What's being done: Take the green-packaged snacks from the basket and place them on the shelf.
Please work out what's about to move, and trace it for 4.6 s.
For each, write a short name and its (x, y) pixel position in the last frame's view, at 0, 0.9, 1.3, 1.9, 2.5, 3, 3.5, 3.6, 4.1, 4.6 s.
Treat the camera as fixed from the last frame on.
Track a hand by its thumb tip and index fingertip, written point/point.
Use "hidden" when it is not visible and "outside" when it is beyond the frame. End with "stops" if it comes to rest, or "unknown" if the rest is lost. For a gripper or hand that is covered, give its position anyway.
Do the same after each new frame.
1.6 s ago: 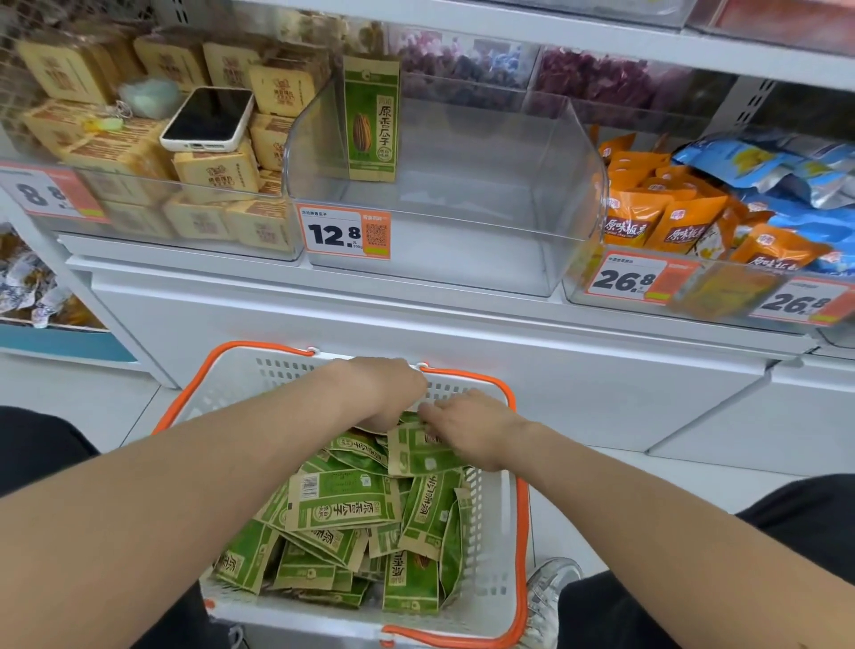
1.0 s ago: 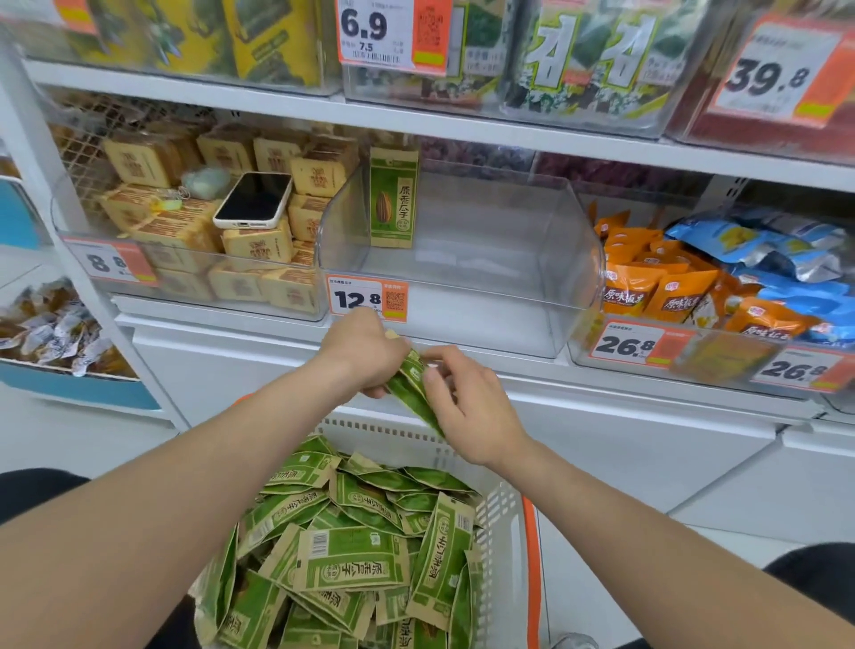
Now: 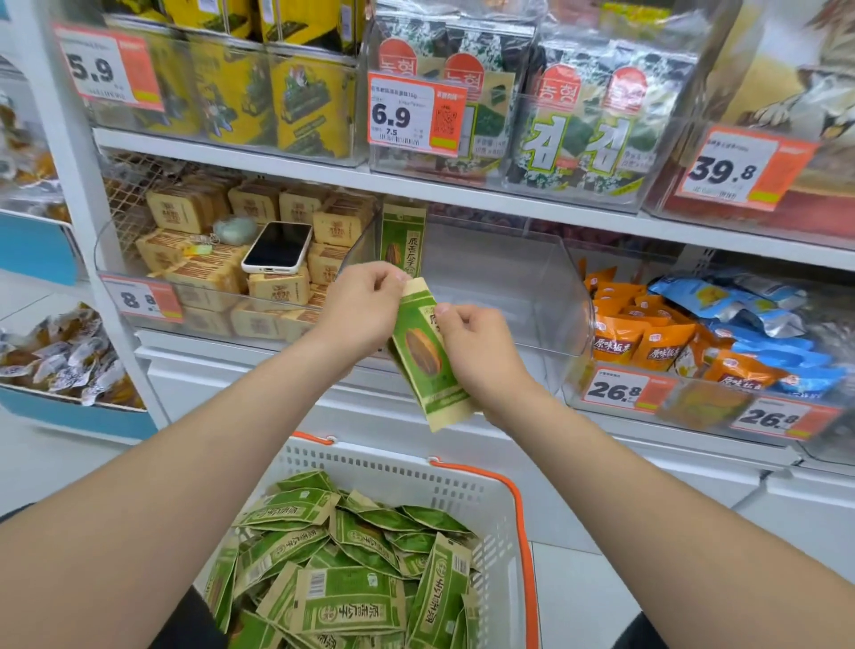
green sunflower seed packet: (430, 353) (410, 255) (400, 256) (400, 252) stops
green sunflower seed packet: (349, 601) (349, 601) (349, 601) (349, 601) (349, 601) (349, 601) (376, 611) (379, 612) (413, 472) (413, 423)
left hand: (396, 272)/(412, 294) (368, 275)/(373, 279) (366, 274)/(373, 281) (365, 277)/(363, 273) (379, 296)/(384, 288) (370, 551)/(359, 550) (336, 635)/(391, 569) (340, 648)/(385, 566) (407, 524)/(409, 460) (404, 389)/(423, 400)
right hand: (442, 303)/(441, 346) (423, 250)/(428, 235) (413, 250)/(419, 246) (404, 288)/(396, 268) (429, 296)/(433, 312) (457, 514)/(462, 525) (425, 544)/(419, 549) (423, 532)/(416, 539) (423, 462)/(428, 433) (410, 384)/(438, 375)

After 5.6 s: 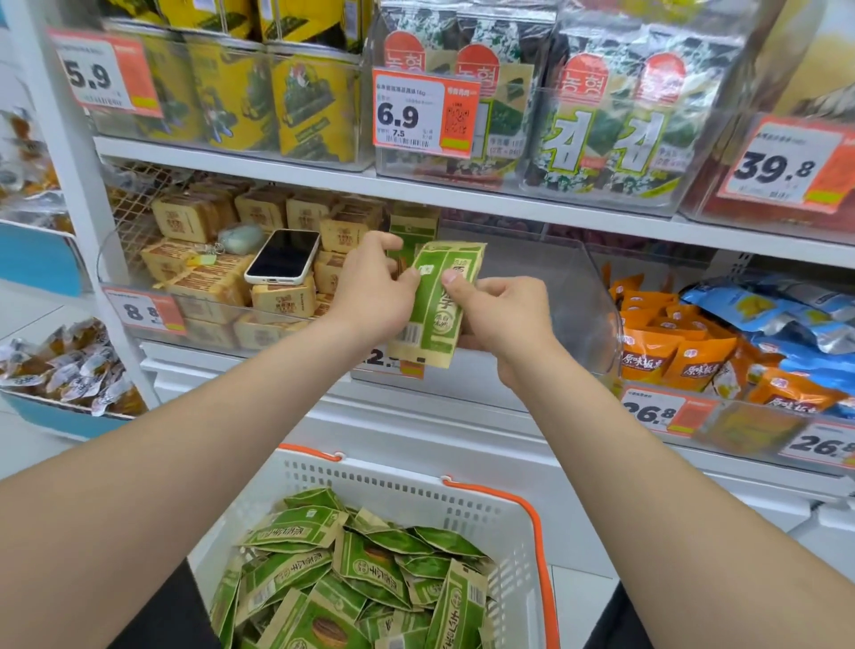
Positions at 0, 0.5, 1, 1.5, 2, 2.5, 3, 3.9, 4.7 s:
green sunflower seed packet: (437, 302) (423, 249) (413, 261) (404, 269) (405, 264) (402, 265) (406, 272) stops
left hand: (414, 267)/(406, 249) (411, 286)/(408, 273) (397, 278)/(373, 252) (371, 295)/(354, 248) (371, 297)/(356, 258) (370, 290)/(366, 262) (397, 462)/(385, 458) (351, 538)/(357, 537) (364, 446)/(393, 459)
right hand: (446, 277)/(447, 305) (442, 255)/(433, 266) (410, 266)/(414, 268) (410, 274)/(430, 268) (412, 299)/(403, 282) (424, 291)/(413, 267) (439, 405)/(434, 414) (450, 500)/(429, 499) (440, 559)/(437, 480)

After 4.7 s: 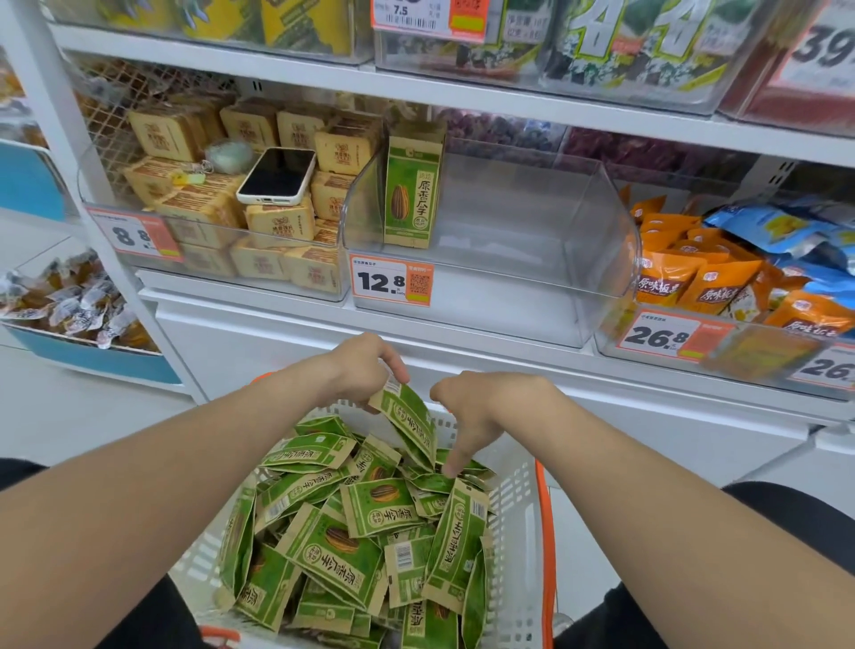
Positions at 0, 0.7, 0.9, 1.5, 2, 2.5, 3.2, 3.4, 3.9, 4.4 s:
green sunflower seed packet: (407, 422) (420, 428) (420, 419) (415, 276) (428, 203) (416, 209) (408, 204) (404, 200) stops
left hand: (369, 373)/(399, 385) (423, 390)/(432, 394) (435, 390)/(432, 378) (411, 227)/(418, 248) (381, 155)/(396, 166) (367, 229)/(374, 201) (367, 230)/(386, 216) stops
right hand: (446, 475)/(442, 406) (434, 419)/(451, 409) (427, 385)/(451, 390) (441, 252)/(441, 266) (443, 196)/(440, 202) (426, 210)/(443, 199) (416, 217)/(441, 218) (424, 222)/(430, 214) (421, 208)/(432, 208) (420, 213)/(424, 208)

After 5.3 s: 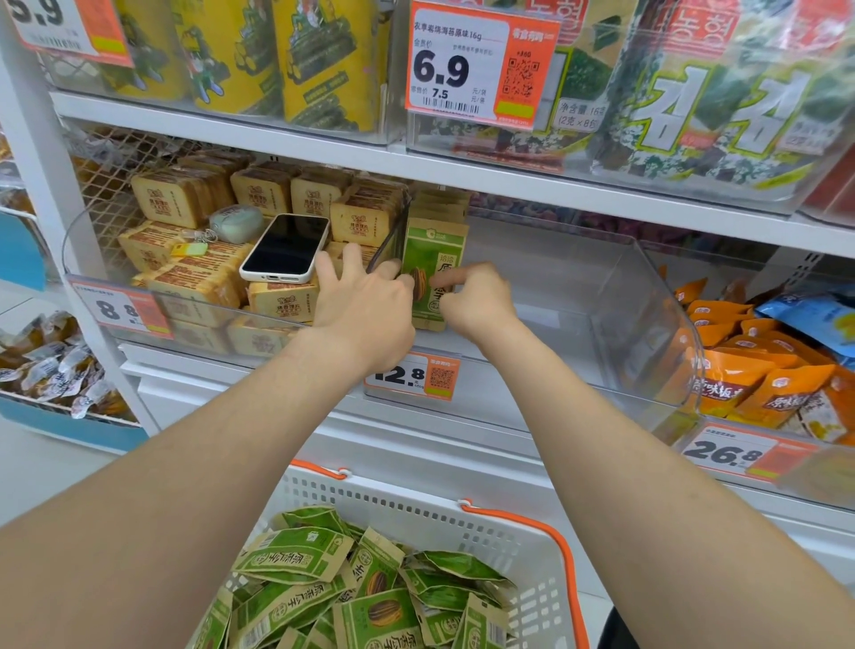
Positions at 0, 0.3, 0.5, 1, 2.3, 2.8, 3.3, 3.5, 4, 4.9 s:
green sunflower seed packet: (432, 272) (432, 271) (435, 270) (447, 253) stops
green sunflower seed packet: (378, 624) (378, 624) (378, 624) (378, 624) (383, 621) (461, 490) (450, 469) (461, 448) (502, 268) (427, 291)
left hand: (391, 308)/(399, 289) (392, 305)/(404, 284) (416, 289)/(413, 271) (452, 417)/(429, 416) outside/(375, 575) (440, 570)/(432, 474) (451, 414)/(459, 471) (453, 396)/(453, 458) (458, 254)/(446, 283) (404, 290)/(395, 263)
right hand: (455, 299)/(430, 283) (454, 307)/(425, 291) (466, 301)/(437, 286) (500, 352)/(475, 347) (480, 579)/(469, 567) (497, 469)/(510, 459) (509, 437)/(501, 428) (495, 433)/(502, 427) (523, 289)/(527, 262) (437, 286)/(454, 291)

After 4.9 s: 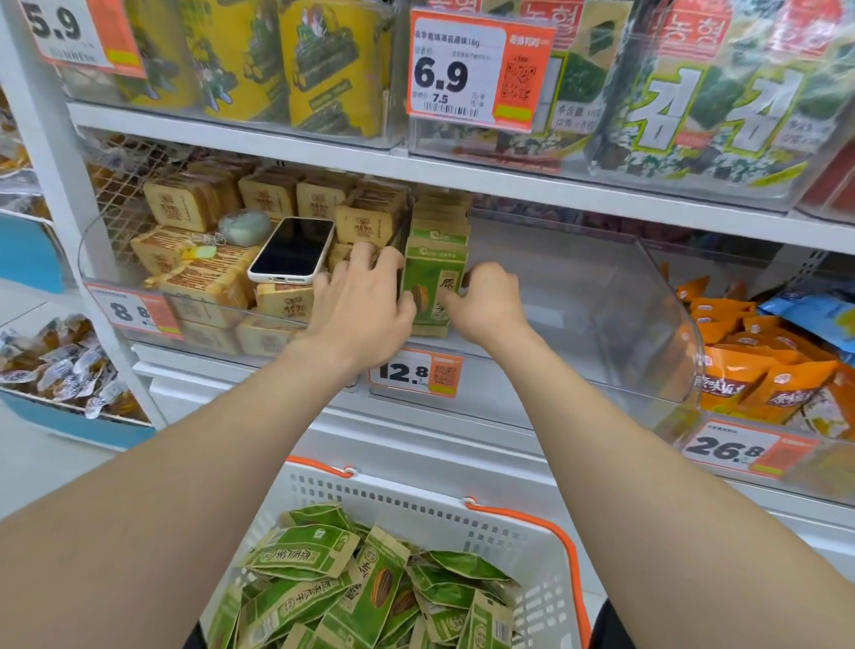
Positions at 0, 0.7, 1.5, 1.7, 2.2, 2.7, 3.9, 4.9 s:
green sunflower seed packet: (430, 292) (426, 280) (431, 316) (430, 317) (437, 285) (432, 278) (435, 324) (435, 324)
green sunflower seed packet: (488, 625) (488, 625) (488, 625) (488, 625) (488, 625) (488, 625) (488, 625) outside
left hand: (407, 291)/(398, 265) (399, 300)/(402, 280) (402, 307)/(405, 308) (399, 309)/(400, 315) (392, 307)/(404, 315) (395, 307)/(409, 310) (432, 384)/(422, 378) outside
right hand: (440, 287)/(457, 291) (426, 310)/(443, 299) (426, 324)/(437, 310) (413, 340)/(445, 313) (428, 316)/(452, 291) (420, 307)/(440, 292) (476, 402)/(485, 411) (534, 614)/(513, 608)

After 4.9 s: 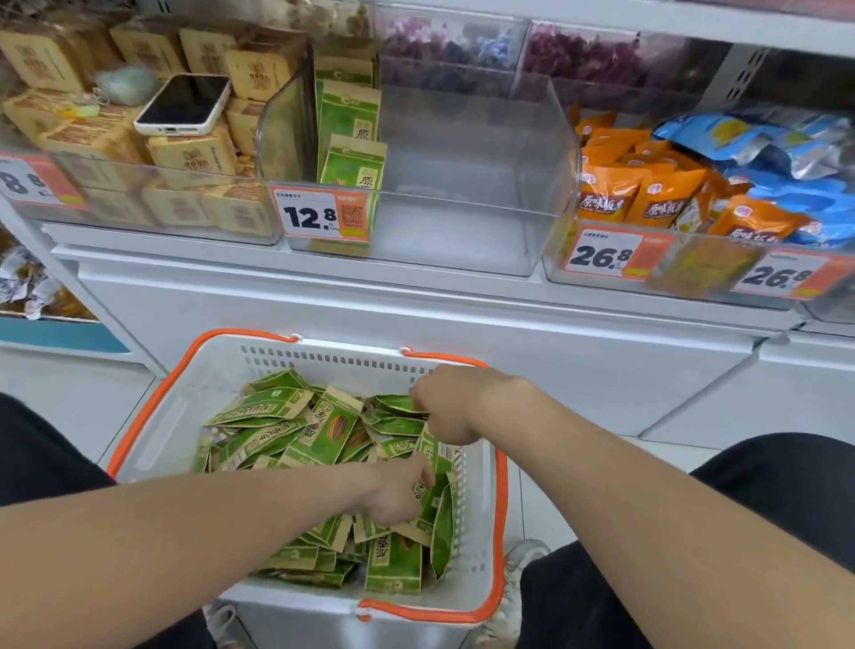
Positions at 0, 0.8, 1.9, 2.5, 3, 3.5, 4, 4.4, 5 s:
green sunflower seed packet: (430, 484) (423, 483) (370, 296) (368, 100) (400, 141) (358, 171) (352, 157) (344, 155) (343, 136)
left hand: (406, 504)/(424, 475) (419, 471)/(418, 475) (359, 216)/(342, 265) (253, 38)/(314, 94) (287, 135)/(327, 109) (318, 153)/(326, 135) (318, 150)/(321, 124) (318, 157)/(311, 126) (312, 153)/(302, 103)
right hand: (446, 407)/(433, 410) (477, 404)/(457, 395) (370, 298)/(379, 297) (354, 123)/(377, 133) (385, 107)/(417, 127) (355, 184)/(368, 175) (339, 189)/(338, 182) (334, 189)/(346, 164) (319, 184)/(360, 132)

